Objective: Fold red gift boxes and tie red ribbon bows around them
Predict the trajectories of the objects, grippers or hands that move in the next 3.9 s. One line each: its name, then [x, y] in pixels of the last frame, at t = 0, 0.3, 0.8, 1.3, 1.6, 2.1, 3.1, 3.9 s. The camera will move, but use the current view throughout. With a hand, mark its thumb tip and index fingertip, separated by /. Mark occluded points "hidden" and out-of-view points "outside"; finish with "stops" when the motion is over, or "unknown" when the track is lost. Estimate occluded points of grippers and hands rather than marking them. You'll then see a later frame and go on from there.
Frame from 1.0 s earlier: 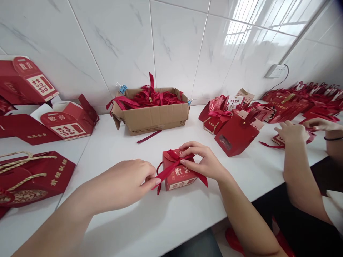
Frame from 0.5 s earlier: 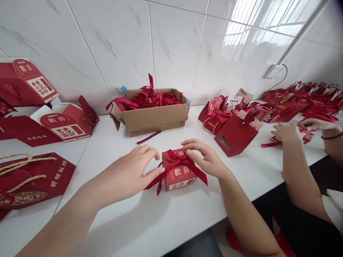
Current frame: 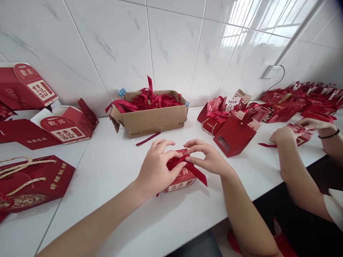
left hand: [182, 161]/[182, 159] [182, 159]/[183, 158] [179, 160]/[179, 164] [174, 151]/[172, 151] [173, 151]/[166, 157] [173, 151]/[169, 156] [174, 149]/[170, 157] [165, 157]/[164, 161]
right hand: [186, 159]/[185, 158] [187, 158]/[185, 157] [190, 152]/[193, 156] [194, 147]/[191, 142] [180, 162]/[179, 157] [179, 159]/[180, 160] [186, 152]/[192, 160] [189, 149]/[189, 156]

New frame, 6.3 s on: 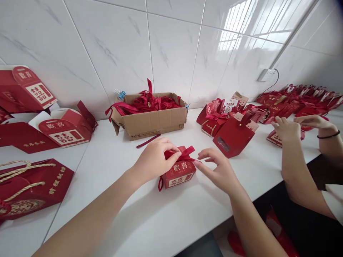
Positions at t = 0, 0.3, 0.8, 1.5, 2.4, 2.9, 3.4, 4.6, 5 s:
left hand: [179, 153]/[180, 156] [180, 156]/[180, 159] [179, 155]/[177, 160] [166, 168]/[151, 177] [166, 192]/[174, 195] [178, 190]/[161, 204] [150, 171]/[136, 183] [178, 155]/[177, 160] [177, 159]/[176, 161]
right hand: [198, 157]/[199, 160] [195, 172]/[196, 176] [195, 177]/[194, 183] [194, 154]/[192, 153] [177, 155]/[178, 158] [186, 142]/[181, 145] [192, 136]/[193, 141] [191, 148]/[192, 145] [193, 148]/[194, 148]

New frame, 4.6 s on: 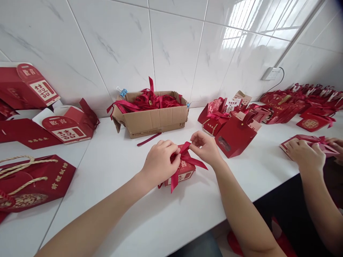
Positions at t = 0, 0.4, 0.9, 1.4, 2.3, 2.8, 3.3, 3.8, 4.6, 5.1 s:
red gift box with printed characters and ribbon bow: [179, 167] [179, 167] [179, 167] [176, 166] [177, 165] [200, 163] [238, 161] [245, 157] stops
left hand: [177, 154]/[177, 159] [177, 158]/[176, 160] [178, 158]/[176, 161] [167, 139]/[164, 145] [162, 166]/[167, 153] [188, 176]/[187, 163] [190, 180]/[191, 161] [190, 180]/[190, 161] [36, 184]/outside [51, 173]/outside
right hand: [192, 147]/[192, 143] [193, 147]/[194, 147] [194, 147]/[195, 147] [201, 148]/[202, 154] [191, 173]/[198, 160] [195, 179]/[214, 162] [233, 170]/[257, 165] [238, 172]/[255, 164] [223, 186]/[235, 176] [226, 186]/[235, 178]

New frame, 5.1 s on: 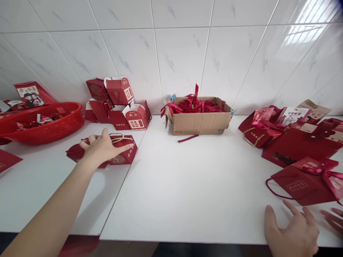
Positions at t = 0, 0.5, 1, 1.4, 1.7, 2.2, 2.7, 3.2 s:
red gift box with gold rope handles: [120, 149] [133, 142] [148, 134] [197, 168] [195, 168] [199, 170] [201, 171] [198, 158]
right hand: [270, 202]/[285, 199] [270, 202]/[279, 197] [269, 202]/[279, 198] [244, 183]/[245, 169] [212, 161]/[206, 152] [219, 150]/[220, 152] [213, 156]/[210, 143] [207, 113]/[205, 112]

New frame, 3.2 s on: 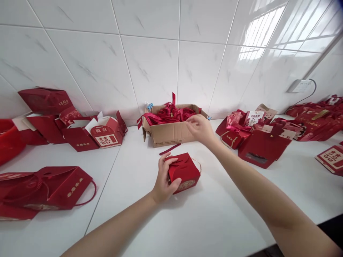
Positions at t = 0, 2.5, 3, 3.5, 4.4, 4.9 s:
red gift box with gold rope handles: [183, 172] [183, 172] [181, 170] [187, 173] [194, 171] [195, 172]
long red satin ribbon: hidden [190, 65] [206, 148] [252, 196] [228, 179] [224, 179]
left hand: [181, 177]/[178, 160] [183, 184]/[176, 162] [180, 178]/[171, 156] [186, 181]/[179, 161] [197, 190]/[190, 165] [194, 171]/[196, 162]
right hand: [187, 124]/[185, 123] [206, 46]/[202, 42] [228, 127]/[229, 122] [322, 189]/[309, 195] [214, 165]/[219, 173] [207, 162]/[212, 171]

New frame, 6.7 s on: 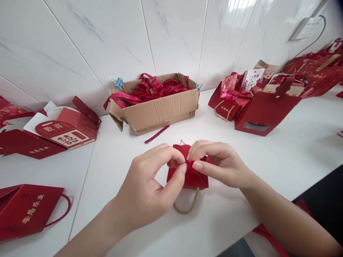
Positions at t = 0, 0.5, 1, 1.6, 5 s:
red gift box with gold rope handles: [188, 168] [190, 168] [192, 169] [191, 169] [176, 198]
long red satin ribbon: [191, 164] [193, 160] [189, 159] [186, 159] [143, 209]
left hand: [180, 165]/[181, 169] [175, 162]/[168, 158] [173, 162]/[167, 149] [173, 162]/[168, 149] unknown
right hand: [194, 165]/[197, 172] [189, 149]/[192, 161] [184, 155]/[185, 164] [182, 156]/[183, 163] [228, 153]/[221, 152]

